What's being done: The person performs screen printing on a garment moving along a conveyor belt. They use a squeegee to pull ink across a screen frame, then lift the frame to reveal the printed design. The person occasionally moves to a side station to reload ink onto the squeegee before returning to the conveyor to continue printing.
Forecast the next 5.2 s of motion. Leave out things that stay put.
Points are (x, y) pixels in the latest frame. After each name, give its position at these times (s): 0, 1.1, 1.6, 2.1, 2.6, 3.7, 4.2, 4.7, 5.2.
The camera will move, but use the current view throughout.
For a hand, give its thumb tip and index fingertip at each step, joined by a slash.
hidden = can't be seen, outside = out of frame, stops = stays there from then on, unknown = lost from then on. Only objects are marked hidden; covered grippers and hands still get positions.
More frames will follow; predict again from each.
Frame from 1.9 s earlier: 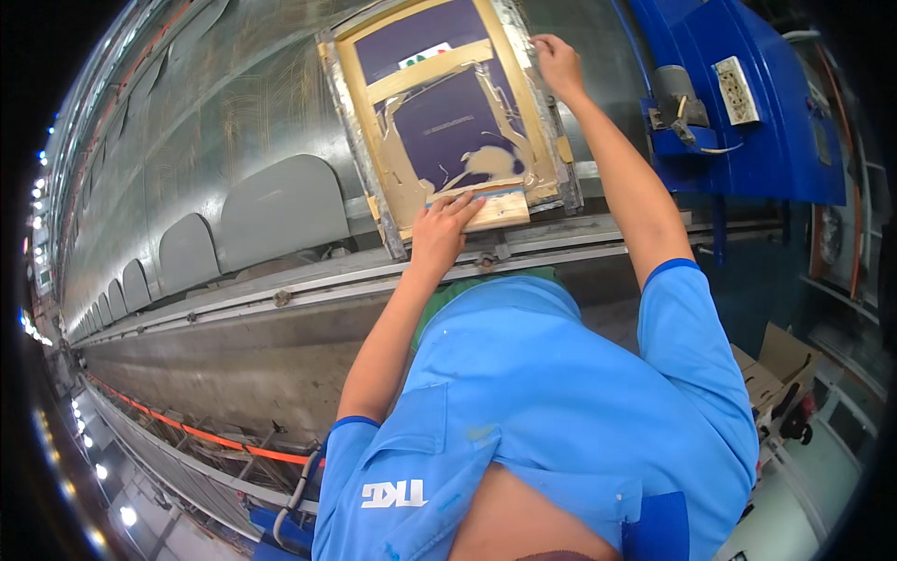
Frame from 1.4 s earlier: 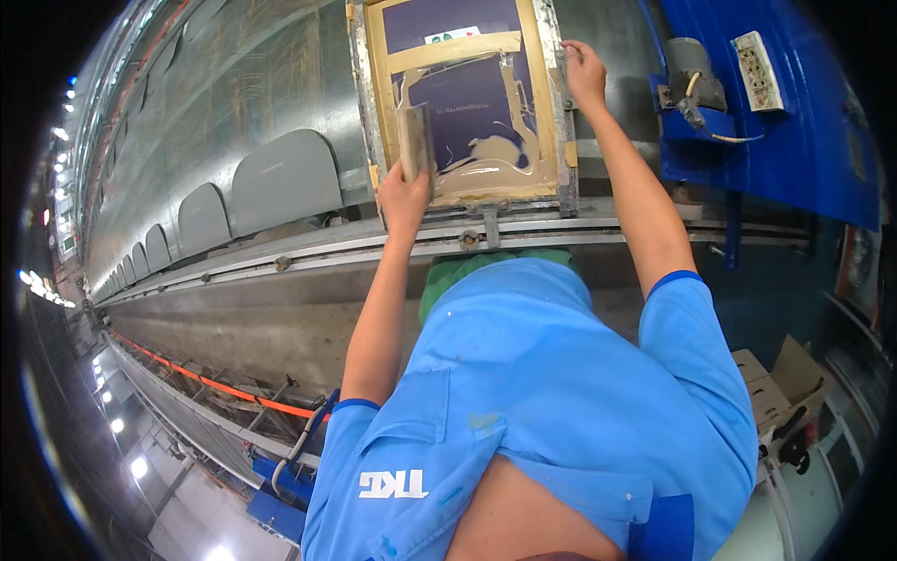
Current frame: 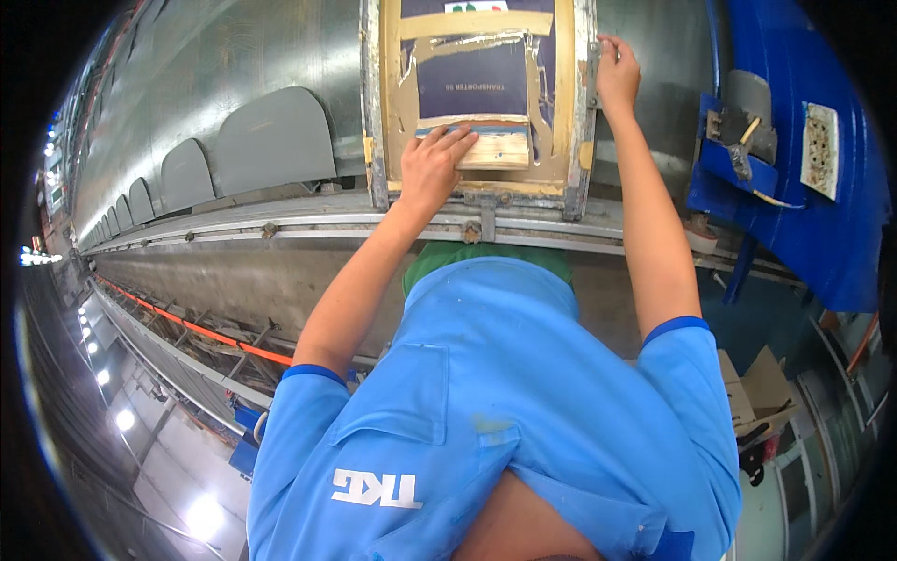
screen printing frame: (476, 73) (445, 77) (374, 71) (392, 73) (399, 69) (321, 86) stops
wooden squeegee: (474, 146) (464, 161) (373, 154) (375, 95) (395, 123) (318, 156) (315, 174) (304, 133) (301, 109)
left hand: (444, 147)/(475, 130) (448, 175)/(469, 147) (359, 173)/(369, 146) (353, 104)/(370, 86) (376, 132)/(391, 115) (309, 171)/(311, 145) (304, 180)/(311, 164) (293, 142)/(301, 128) (293, 120)/(301, 104)
right hand: (606, 43)/(601, 39) (567, 33)/(563, 30) (477, 29)/(474, 27) (491, 32)/(490, 29) (498, 33)/(494, 33) (388, 37)/(387, 35) (386, 47)/(387, 46) stops

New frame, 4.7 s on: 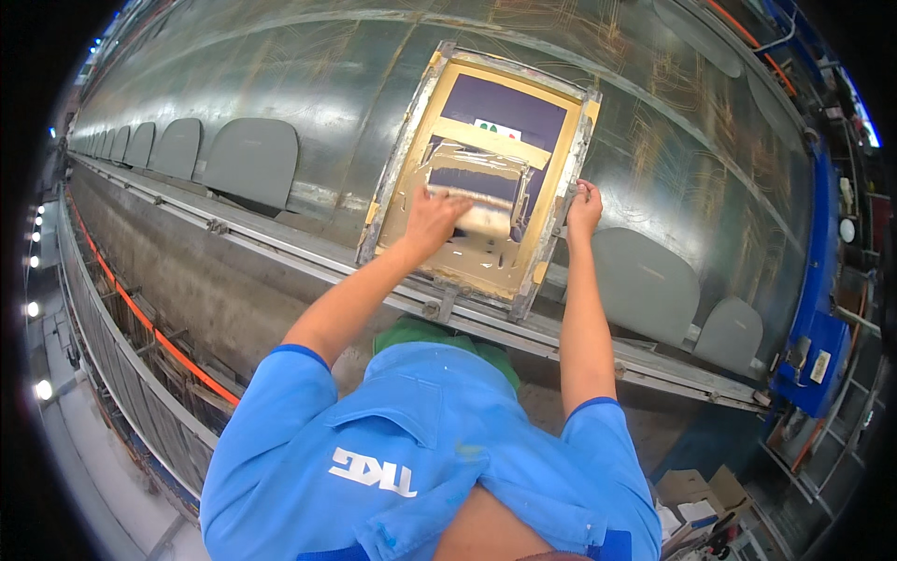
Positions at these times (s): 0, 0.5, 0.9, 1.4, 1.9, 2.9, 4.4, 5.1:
screen printing frame: (482, 171) (484, 168) (508, 175) (436, 163) (457, 167) (447, 162) (467, 161) (462, 162)
wooden squeegee: (468, 212) (476, 184) (488, 255) (401, 231) (421, 248) (438, 170) (463, 154) (454, 166)
left hand: (447, 213)/(469, 205) (459, 189)/(478, 179) (465, 258)/(485, 242) (385, 235)/(401, 218) (407, 248)/(424, 238) (420, 172)/(439, 164) (439, 161)/(457, 154) (433, 170)/(451, 159)
right hand: (580, 187)/(576, 185) (584, 181)/(579, 178) (610, 176)/(606, 172) (528, 168)/(525, 166) (543, 169)/(541, 168) (536, 165)/(534, 164) (547, 166)/(546, 164) (538, 163)/(536, 161)

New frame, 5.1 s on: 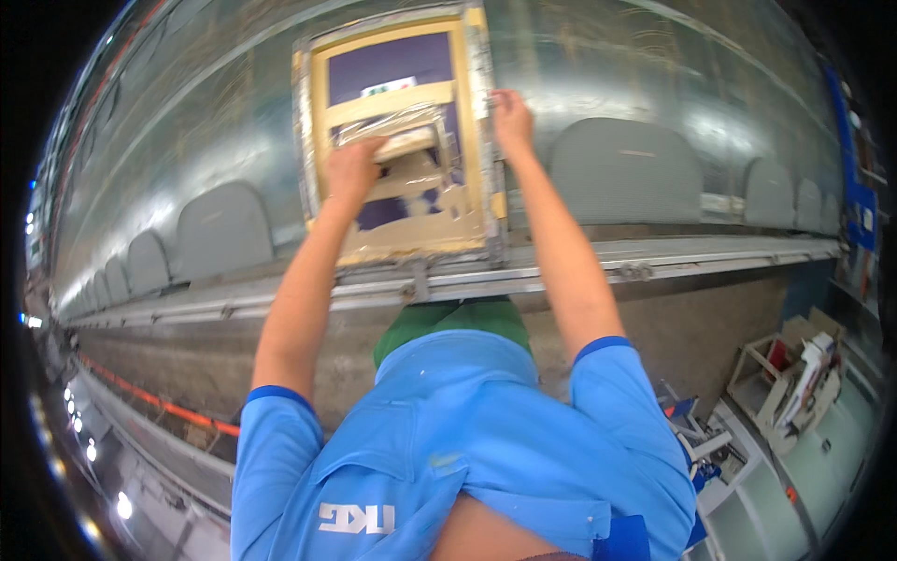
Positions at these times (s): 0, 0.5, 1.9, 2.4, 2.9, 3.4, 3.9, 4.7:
screen printing frame: (399, 136) (425, 148) (393, 179) (402, 157) (364, 182) (369, 192) (373, 180) (383, 167)
wooden squeegee: (391, 146) (442, 236) (395, 234) (407, 238) (372, 261) (370, 289) (368, 224) (386, 242)
left hand: (368, 163)/(384, 140) (421, 256)/(435, 225) (370, 245)/(391, 224) (389, 247)/(405, 225) (361, 278)/(370, 252) (358, 292)/(368, 274) (349, 232)/(363, 215) (370, 255)/(381, 232)
right hand: (497, 95)/(493, 94) (531, 102)/(527, 102) (491, 136)/(490, 134) (503, 111)/(501, 109) (453, 139)/(453, 137) (457, 153)/(456, 151) (461, 143)/(461, 140) (470, 119)/(470, 116)

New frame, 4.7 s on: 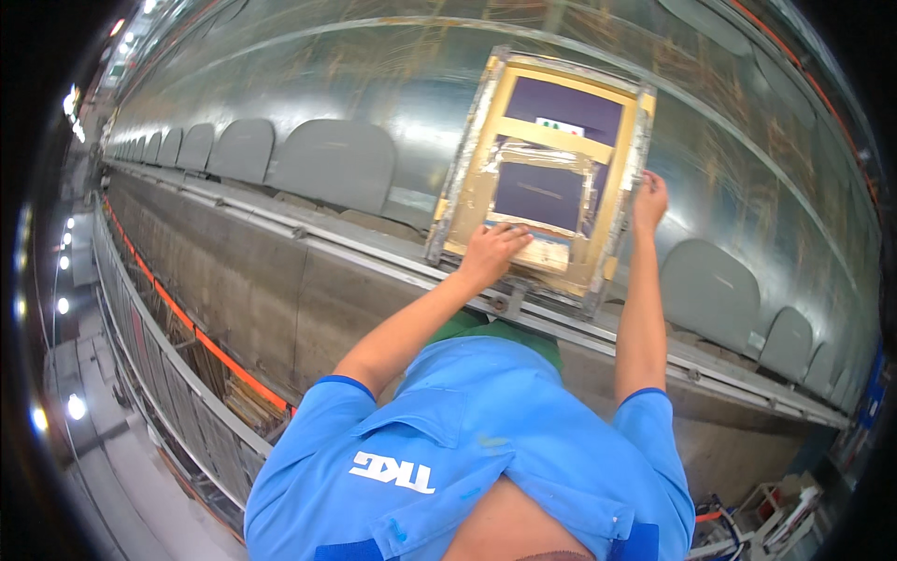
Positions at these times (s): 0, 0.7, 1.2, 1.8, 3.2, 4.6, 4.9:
screen printing frame: (544, 175) (474, 169) (488, 181) (497, 180) (453, 158) (448, 156) (461, 151)
wooden squeegee: (526, 248) (442, 251) (480, 169) (492, 170) (423, 219) (422, 223) (439, 218)
left hand: (502, 253)/(526, 236) (422, 261)/(443, 242) (456, 178)/(476, 171) (471, 181)/(489, 174) (405, 223)/(426, 207) (405, 231)/(423, 212) (420, 230)/(438, 209)
right hand: (644, 176)/(642, 172) (572, 171)/(570, 170) (585, 182)/(584, 181) (590, 182)/(589, 180) (544, 157)/(544, 155) (537, 141)/(539, 139) (556, 146)/(557, 143)

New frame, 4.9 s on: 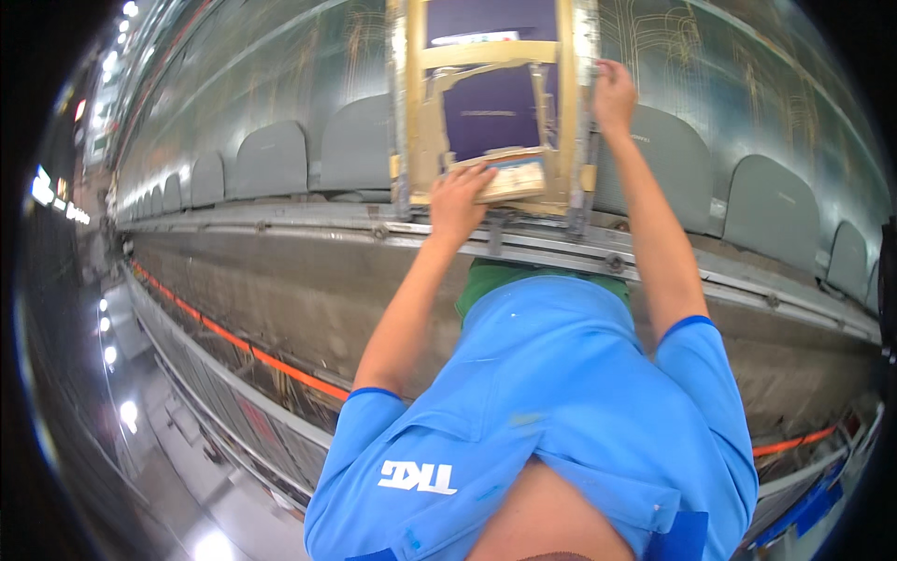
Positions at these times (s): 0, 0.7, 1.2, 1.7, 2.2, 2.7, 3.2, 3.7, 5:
screen printing frame: (492, 95) (689, 77) (682, 71) (676, 68) (668, 93) (651, 75) (631, 82) (638, 84) (610, 56)
wooden squeegee: (496, 180) (705, 143) (714, 177) (705, 134) (703, 240) (673, 267) (643, 48) (656, 60) (666, 273)
left hand: (477, 201)/(492, 170) (681, 154)/(706, 130) (695, 170)/(715, 155) (680, 142)/(701, 122) (678, 263)/(708, 222) (643, 278)/(678, 246) (618, 55)/(637, 41) (631, 80)/(650, 66) (626, 294)/(667, 250)
right hand: (604, 65)/(599, 61) (781, 77)/(771, 69) (786, 80)/(776, 75) (764, 68)/(752, 65) (786, 88)/(777, 82) (773, 79)/(762, 73) (755, 78)/(745, 74) (760, 87)/(749, 82) (751, 64)/(738, 59)

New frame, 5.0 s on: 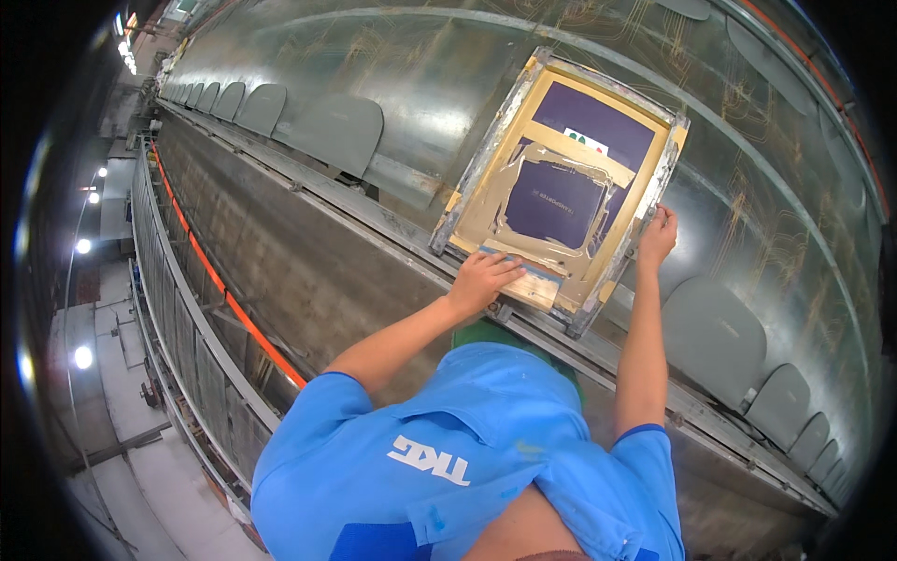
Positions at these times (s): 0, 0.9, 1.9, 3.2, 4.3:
screen printing frame: (563, 187) (543, 194) (585, 302) (601, 251) (573, 262)
wooden squeegee: (520, 280) (536, 192) (561, 362) (587, 282) (551, 318)
left hand: (498, 279)/(522, 269) (516, 197)/(536, 191) (544, 361)/(564, 352) (574, 274)/(589, 270) (535, 321)/(553, 312)
right hand: (660, 213)/(658, 210) (636, 212)/(636, 210) (661, 324)/(660, 318) (669, 276)/(667, 273) (649, 282)/(649, 278)

